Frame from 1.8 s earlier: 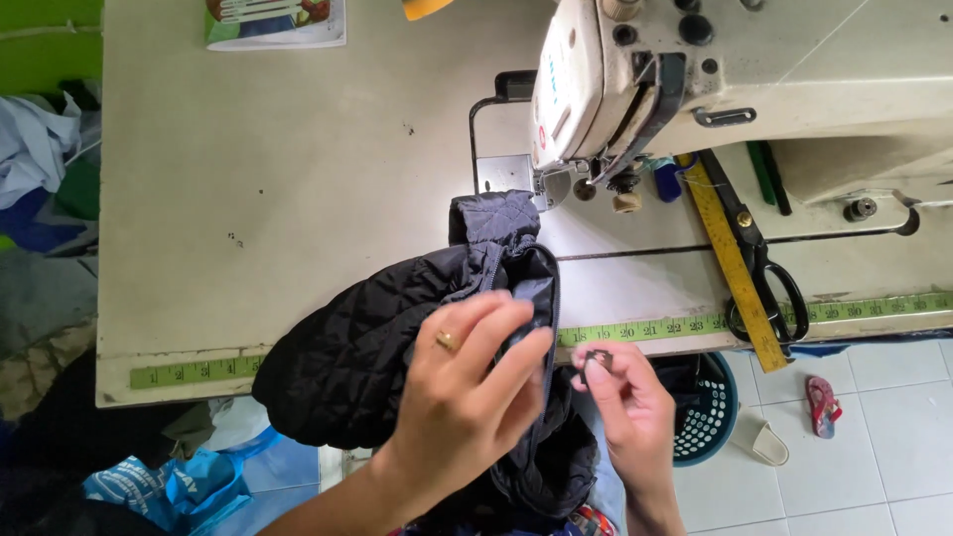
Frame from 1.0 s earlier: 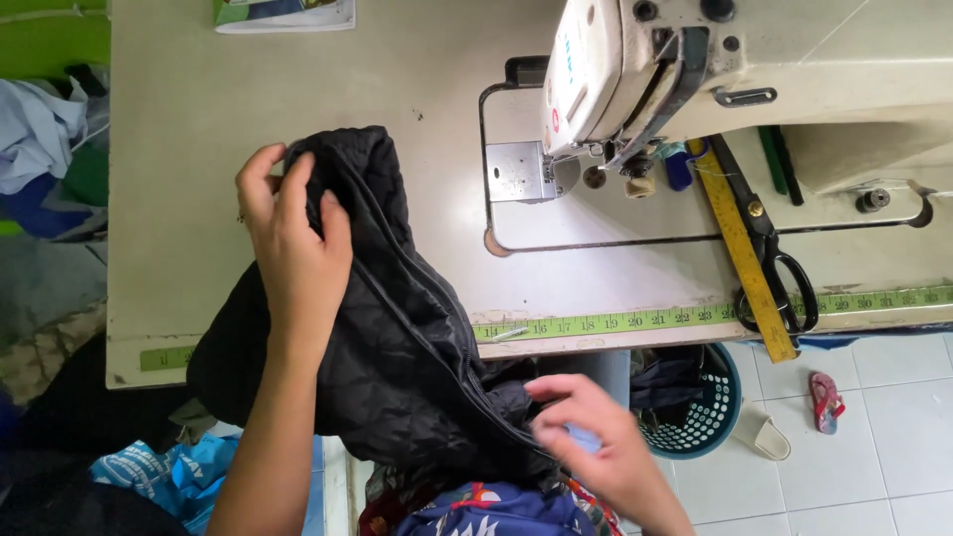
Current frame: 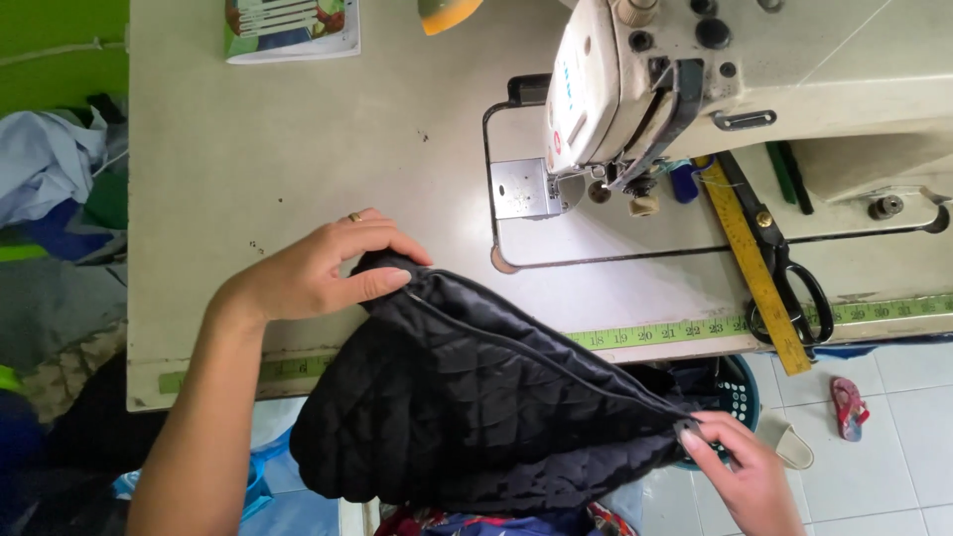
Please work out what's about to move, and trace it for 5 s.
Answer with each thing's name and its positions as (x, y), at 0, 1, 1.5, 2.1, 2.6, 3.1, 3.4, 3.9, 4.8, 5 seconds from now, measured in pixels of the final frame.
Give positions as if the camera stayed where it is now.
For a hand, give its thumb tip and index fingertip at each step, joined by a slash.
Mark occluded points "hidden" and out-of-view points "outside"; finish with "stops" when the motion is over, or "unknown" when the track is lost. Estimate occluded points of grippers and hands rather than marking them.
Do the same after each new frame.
black quilted jacket with gray lining: (469, 395) (471, 397) (469, 403) (472, 408) (476, 406) (477, 393) (480, 389) (473, 376) (466, 376) (490, 413)
razor blade: (686, 429) (512, 374) (513, 354) (528, 340) (526, 340) (525, 315) (534, 314) (582, 287) (657, 245) (657, 245)
left hand: (402, 277)/(427, 271) (454, 298)/(469, 278) (467, 307)/(482, 290) (458, 314)/(464, 292) (475, 338)/(470, 324) (466, 330)/(470, 316) (466, 334)/(470, 313) (506, 347)/(480, 341) (437, 370)/(443, 350) (635, 490)/(644, 468)
right hand: (687, 440)/(690, 456) (514, 382)/(510, 381) (514, 360)/(515, 369) (520, 346)/(519, 361) (520, 346)/(519, 359) (519, 320)/(518, 341) (524, 317)/(524, 337) (520, 415)/(518, 414) (527, 424)/(502, 406) outside/(455, 513)

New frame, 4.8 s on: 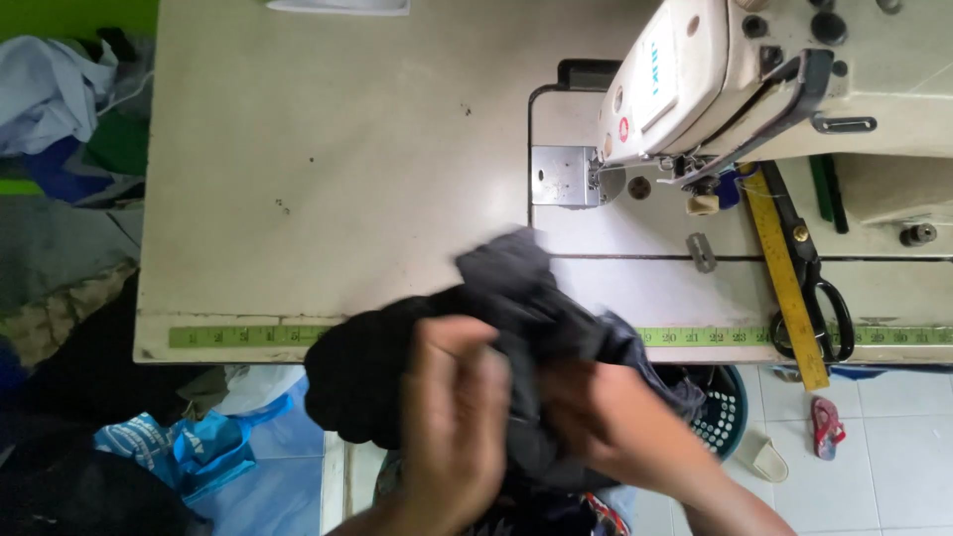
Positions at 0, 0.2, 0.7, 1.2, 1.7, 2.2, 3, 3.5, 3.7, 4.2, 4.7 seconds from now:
black quilted jacket with gray lining: (514, 372) (539, 413) (474, 383) (365, 262) (394, 237) (410, 243) (365, 262) (386, 266) (385, 274) (381, 255) (382, 243)
left hand: (493, 364)/(498, 343) (705, 511)/(712, 489) (247, 322)/(254, 311) unknown
right hand: (569, 426)/(543, 405) outside/(489, 511) (577, 356)/(552, 342) (745, 352)/(737, 342) (742, 327)/(732, 331) (800, 308)/(819, 292) (581, 217)/(566, 210) (523, 378)/(524, 339) (490, 364)/(499, 359) (596, 320)/(586, 291) (568, 275)/(557, 249)

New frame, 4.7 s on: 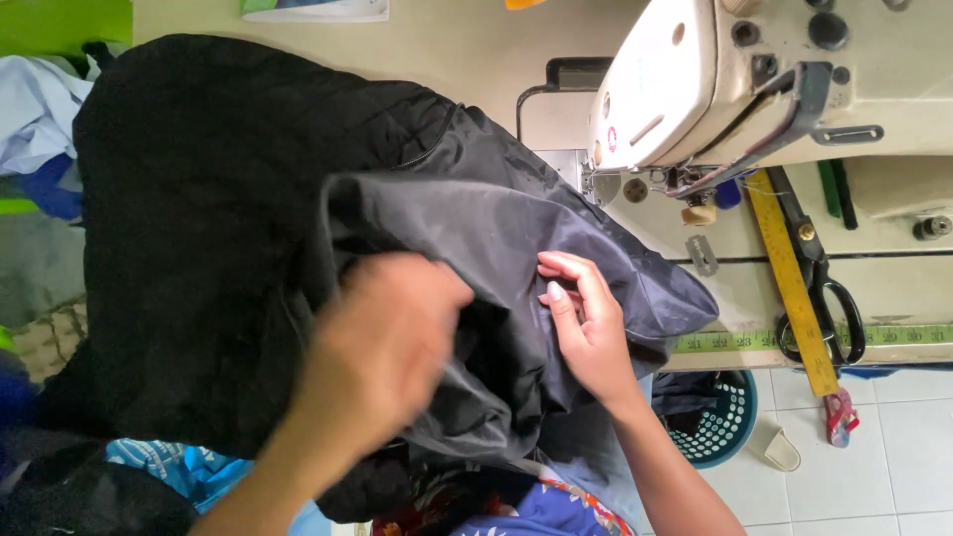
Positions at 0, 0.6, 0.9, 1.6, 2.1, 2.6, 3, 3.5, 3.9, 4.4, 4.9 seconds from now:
black quilted jacket with gray lining: (357, 261) (349, 266) (345, 262) (350, 285) (349, 284) (351, 280) (336, 271) (342, 278) (341, 283) (334, 286) (322, 280)
blue thread snips: (727, 192) (727, 192) (727, 192) (727, 192) (727, 192) (727, 192) (727, 192) (727, 192) (727, 192) (719, 283) (705, 448)
left hand: (428, 294)/(449, 273) (442, 310)/(431, 255) (489, 326)/(473, 276) (491, 363)/(499, 323) (491, 364)/(499, 355) (497, 360)/(501, 358) (370, 334)/(382, 318) (485, 229)/(494, 219) (478, 262)/(487, 252) (479, 320)/(478, 317) (515, 342)/(506, 343)
right hand: (556, 282)/(544, 255) (565, 277)/(552, 275) (573, 272)/(567, 286) (579, 295)/(568, 302) (589, 310)/(588, 335) (615, 363)/(589, 337) (497, 372)/(484, 353) (672, 364)/(664, 341) (673, 240)/(673, 239) (665, 189)/(717, 127) (720, 434)/(654, 439)

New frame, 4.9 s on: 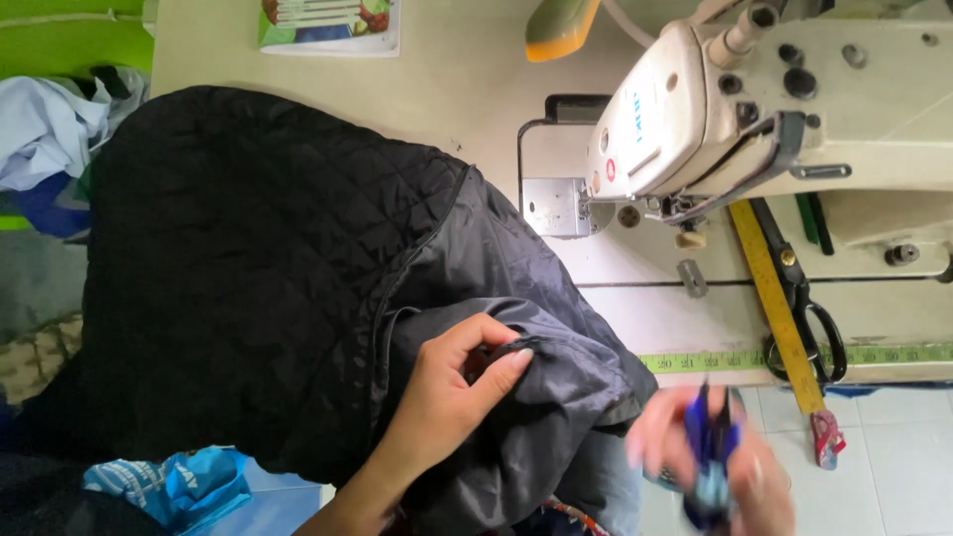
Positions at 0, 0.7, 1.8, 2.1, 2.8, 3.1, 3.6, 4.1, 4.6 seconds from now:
black quilted jacket with gray lining: (343, 298) (352, 306) (361, 304) (359, 301) (356, 297) (356, 293) (354, 295) stops
blue thread snips: (710, 454) (585, 465) (615, 463) (594, 458) (582, 448) (607, 454) (600, 450) (594, 464) (593, 466)
left hand: (526, 358)/(517, 359) (544, 406)/(536, 410) (548, 398)/(551, 400) (529, 380)/(535, 373) (537, 396)/(537, 395) (552, 404)/(553, 408) (546, 402)/(543, 412) (549, 406)/(558, 402) (550, 410)/(560, 410)
right hand: (724, 440)/(661, 448) (589, 425)/(535, 444) (618, 436)/(569, 451) (597, 424)/(547, 443) (586, 412)/(536, 426) (617, 423)/(565, 446) (613, 422)/(569, 446) (600, 430)/(552, 448) (596, 430)/(549, 453)

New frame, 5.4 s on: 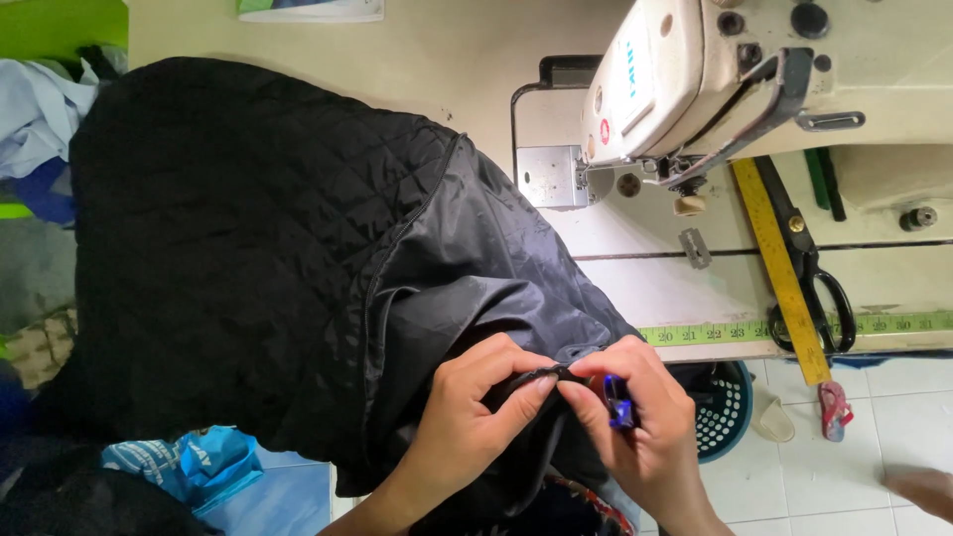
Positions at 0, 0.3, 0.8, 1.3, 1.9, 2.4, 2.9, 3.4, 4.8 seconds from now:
black quilted jacket with gray lining: (335, 271) (337, 270) (335, 270) (336, 269) (346, 275) (350, 278) stops
blue thread snips: (618, 405) (589, 418) (605, 408) (670, 411) (635, 436) (618, 443) (627, 458) (637, 453) (744, 322)
left hand: (551, 377)/(556, 374) (547, 373)/(556, 368) (549, 384)/(558, 375) (548, 378)/(553, 371) (543, 374)/(564, 408) (559, 401)/(566, 415) (564, 400)/(567, 418) (570, 411)/(566, 427) (549, 377)/(560, 397)
right hand: (567, 389)/(575, 375) (564, 412)/(573, 409) (565, 397)/(572, 419) (616, 389)/(618, 377) (609, 449)/(611, 423) (627, 427)/(611, 426) (595, 461)/(609, 430) (593, 469)/(616, 434) (648, 374)/(643, 377)

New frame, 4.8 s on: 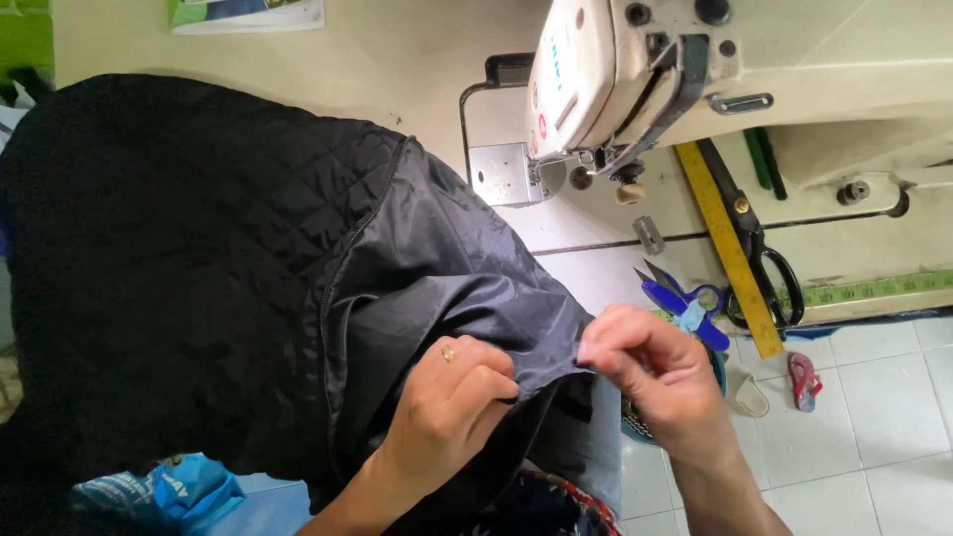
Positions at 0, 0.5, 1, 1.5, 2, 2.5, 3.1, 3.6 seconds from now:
blue thread snips: (683, 310) (683, 310) (683, 310) (683, 310) (683, 310) (683, 310) (683, 310) (667, 294)
left hand: (499, 373)/(511, 392) (458, 350)/(483, 353) (436, 304)/(442, 315) (471, 319)/(478, 312) (480, 333)/(490, 325) (463, 320)/(473, 314) (564, 340)/(569, 329) (499, 301)/(498, 282)
right hand: (593, 361)/(589, 365) (710, 330)/(680, 335) (560, 347)/(569, 357) (585, 317)/(579, 315) (534, 319)/(534, 337) (598, 297)/(596, 320) (603, 315)/(595, 330) (645, 297)/(668, 271)

